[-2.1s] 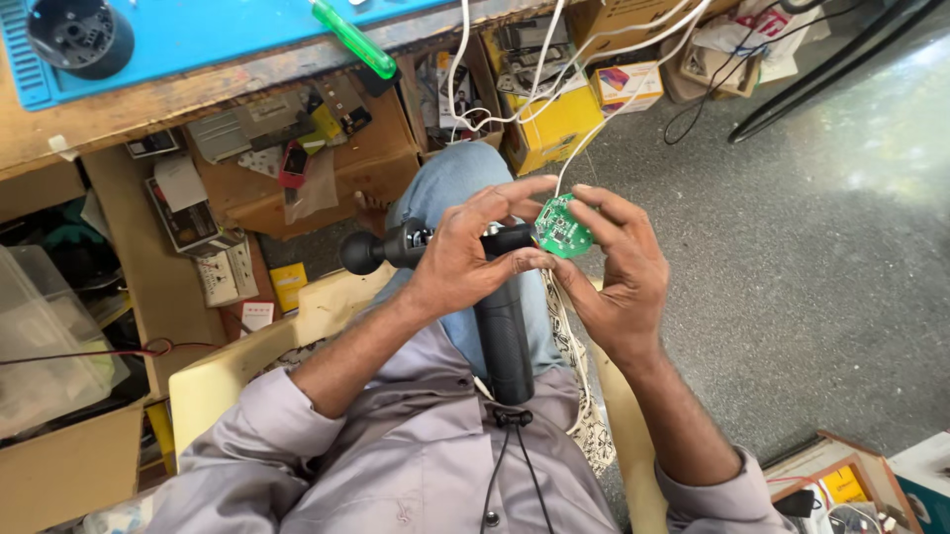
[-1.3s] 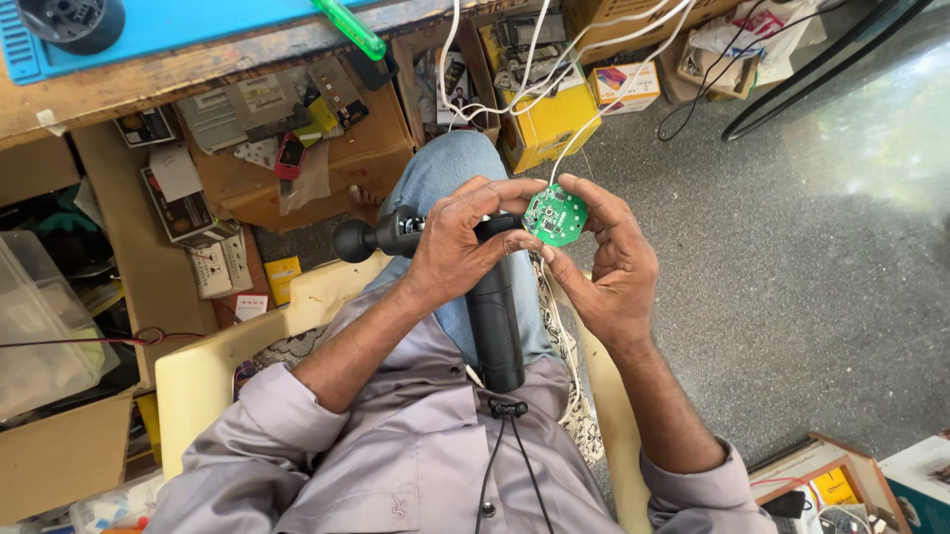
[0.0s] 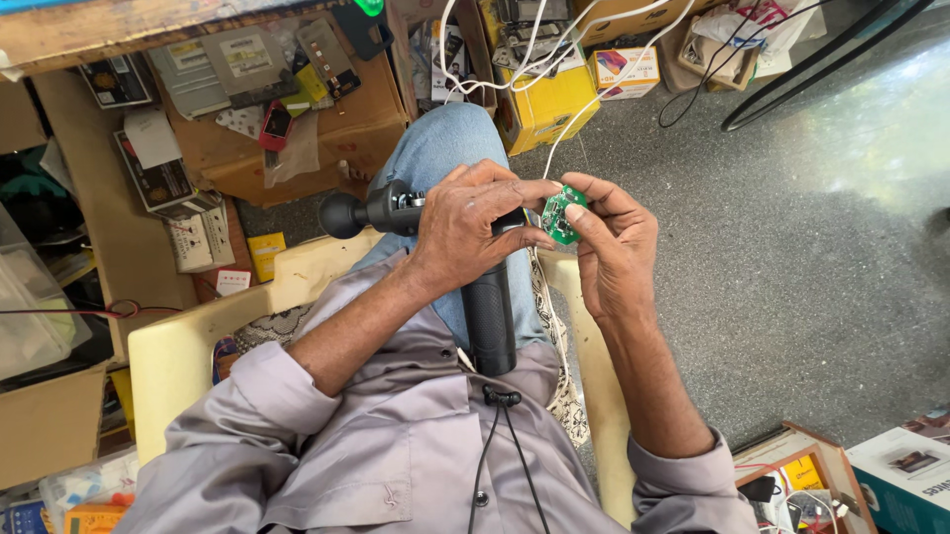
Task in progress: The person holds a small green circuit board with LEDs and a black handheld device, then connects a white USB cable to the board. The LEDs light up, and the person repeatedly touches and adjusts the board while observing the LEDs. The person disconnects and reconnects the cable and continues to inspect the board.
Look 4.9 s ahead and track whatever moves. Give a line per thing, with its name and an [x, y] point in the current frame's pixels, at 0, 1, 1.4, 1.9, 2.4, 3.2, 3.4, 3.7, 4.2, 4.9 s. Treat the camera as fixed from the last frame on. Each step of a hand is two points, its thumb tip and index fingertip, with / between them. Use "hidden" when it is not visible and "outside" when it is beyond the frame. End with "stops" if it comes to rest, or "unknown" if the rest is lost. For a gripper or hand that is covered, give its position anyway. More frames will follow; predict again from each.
small green circuit board: [563, 215] [553, 221] [550, 223] [555, 228] [530, 224] [535, 230] [537, 230] [547, 232] [560, 248] [561, 250]
black massage gun: [479, 276] [475, 281] [473, 285] [473, 292] [463, 291] [467, 290] [469, 292] [476, 296] [481, 307] [488, 307]
left hand: [552, 249]/[556, 186] [549, 253]/[541, 183] [547, 256]/[540, 190] [550, 258]/[545, 196] [516, 243]/[522, 193] [516, 250]/[528, 213] [519, 251]/[531, 214] [534, 266]/[528, 205] [545, 281]/[538, 224] [528, 284]/[546, 229]
right hand: [571, 210]/[572, 180] [566, 215]/[570, 205] [556, 224]/[563, 214] [560, 228]/[567, 218] [560, 233]/[554, 199] [555, 243]/[558, 202] [559, 242]/[562, 200] [567, 242]/[578, 192] [567, 251]/[582, 193] [565, 256]/[586, 200]

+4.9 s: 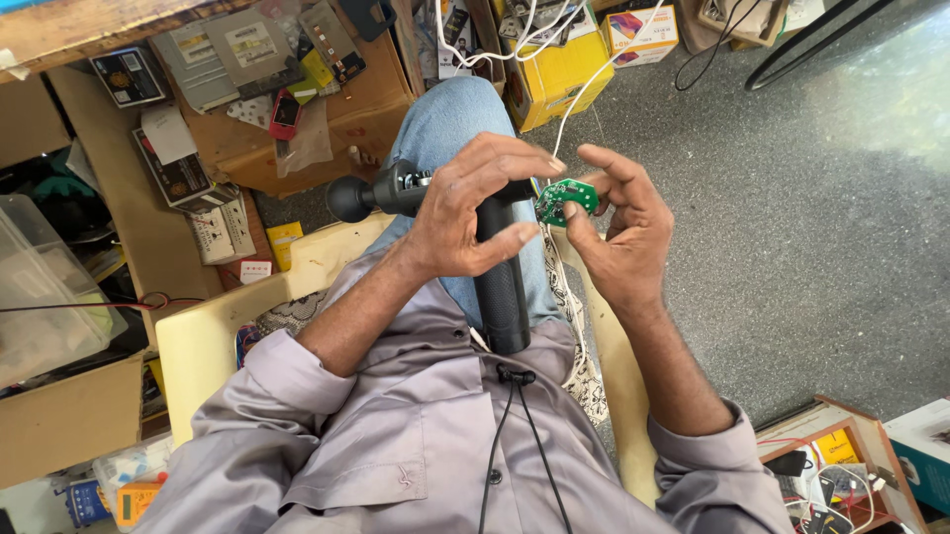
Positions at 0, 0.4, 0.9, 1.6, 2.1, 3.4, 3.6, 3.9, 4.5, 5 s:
small green circuit board: [566, 200] [564, 204] [558, 215] [580, 205] [577, 210] [569, 239] [568, 242] [537, 231] [455, 247] [445, 249]
black massage gun: [494, 252] [496, 255] [496, 266] [499, 280] [500, 281] [482, 288] [482, 290] [464, 294] [390, 301] [375, 305]
white USB cable: [560, 267] [560, 267] [560, 267] [560, 267] [560, 267] [560, 267] [560, 267] [560, 267] [452, 401] [447, 391]
left hand: [532, 230]/[546, 173] [530, 224]/[541, 188] [535, 227]/[538, 205] [550, 232]/[576, 172] [550, 236]/[577, 182] [547, 273]/[569, 204] [540, 275]/[569, 213] [527, 269]/[538, 191] [448, 278]/[453, 207] [442, 296]/[447, 212]
right hand: [570, 207]/[589, 149] [567, 209]/[586, 169] [559, 219]/[576, 192] [583, 215]/[590, 162] [580, 213]/[582, 169] [605, 243]/[592, 197] [605, 245]/[594, 202] [578, 250]/[566, 227] [522, 381]/[517, 361] [537, 364]/[546, 287]

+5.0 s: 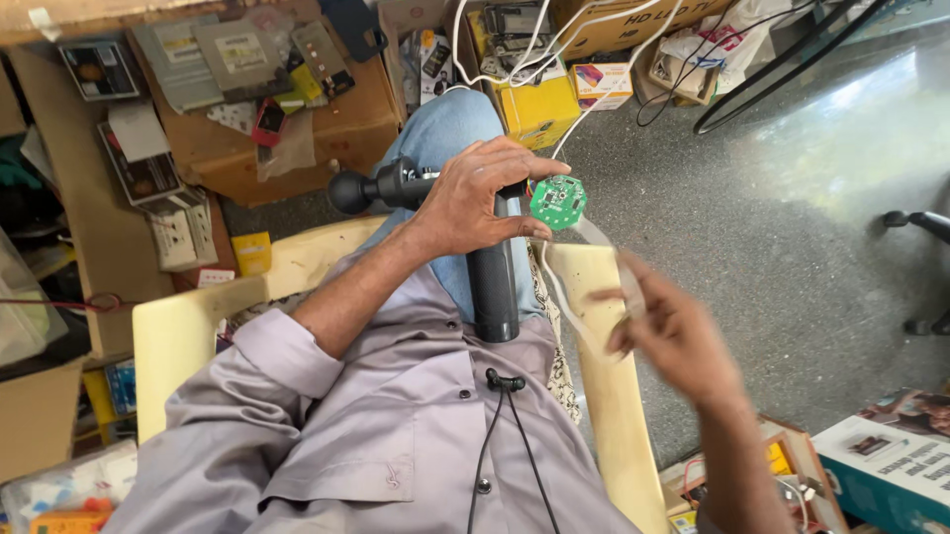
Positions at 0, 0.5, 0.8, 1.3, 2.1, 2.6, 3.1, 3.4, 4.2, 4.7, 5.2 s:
white USB cable: [572, 316] [555, 286] [529, 301] [590, 306] [585, 270] [582, 275] [585, 302] [571, 300] stops
left hand: [550, 244]/[563, 169] [547, 242]/[554, 172] [545, 242]/[554, 168] [555, 245]/[575, 177] [556, 235]/[575, 181] [553, 240]/[575, 189] [547, 240]/[567, 185] [543, 229]/[559, 172] [534, 227]/[551, 171] [536, 227]/[550, 170] [542, 226]/[559, 166]
right hand: [612, 318]/[617, 253] [566, 324]/[567, 275] [533, 331]/[532, 297] [628, 243]/[633, 222] [594, 202]/[601, 192] [589, 209]/[591, 194] [734, 313]/[846, 262] [657, 255]/[718, 203] [647, 224]/[692, 170] [679, 234]/[714, 186] [722, 236]/[750, 197]

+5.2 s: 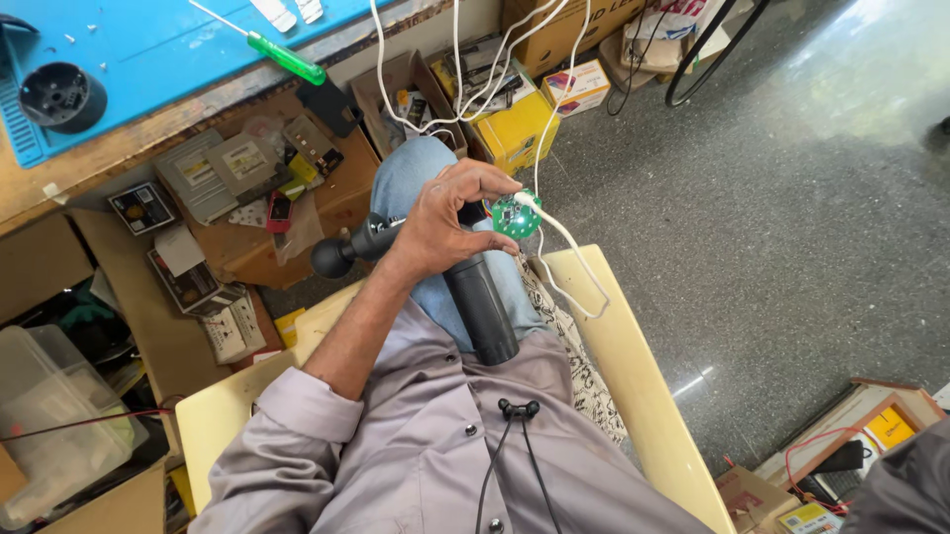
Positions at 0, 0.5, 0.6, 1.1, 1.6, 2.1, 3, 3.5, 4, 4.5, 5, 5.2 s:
small green circuit board: [515, 215] [513, 214] [513, 213] [511, 209] [518, 212] [519, 215] [530, 214] [544, 215] [545, 217] [546, 224] [546, 222] [553, 220]
black massage gun: [466, 276] [467, 275] [466, 274] [468, 278] [470, 281] [469, 282] [488, 283] [486, 285] [484, 290] stops
white USB cable: [585, 313] [579, 316] [580, 315] [571, 294] [572, 310] [582, 318] [582, 292] [613, 319] [608, 322] [602, 331] [606, 332] [611, 331]
left hand: [523, 251]/[523, 186] [519, 251]/[517, 188] [521, 249]/[517, 186] [529, 246]/[508, 182] [530, 249]/[523, 187] [533, 252]/[526, 184] [533, 250]/[540, 181] [556, 254]/[555, 181] [556, 258]/[555, 183] [553, 262]/[557, 193] [549, 262]/[552, 194] [552, 270]/[553, 188]
right hand: [679, 230]/[689, 178] [856, 146]/[884, 74] [602, 143]/[592, 114] [534, 213]/[529, 196] [528, 218]/[532, 204] [527, 220]/[531, 202] [533, 220]/[536, 197] [550, 220]/[554, 202] [554, 217]/[558, 203] [553, 215]/[555, 211] [556, 215]/[556, 210] [563, 210]/[560, 204]

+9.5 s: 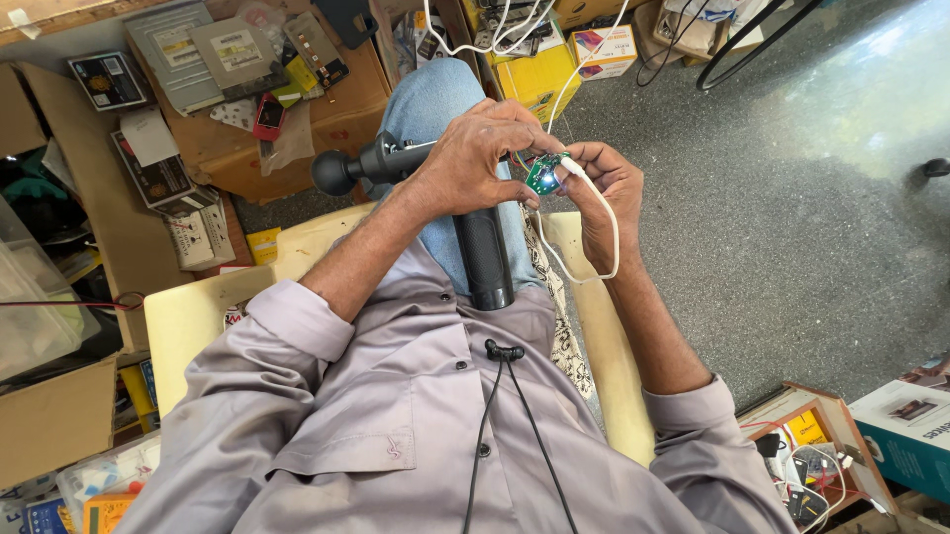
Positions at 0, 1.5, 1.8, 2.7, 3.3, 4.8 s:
white USB cable: [582, 280] [587, 280] [589, 283] [580, 272] [587, 282] [555, 274]
left hand: [541, 206]/[569, 148] [549, 207]/[570, 144] [534, 196]/[558, 135] [525, 173]/[557, 123] [534, 201]/[562, 139] [539, 169]/[517, 154]

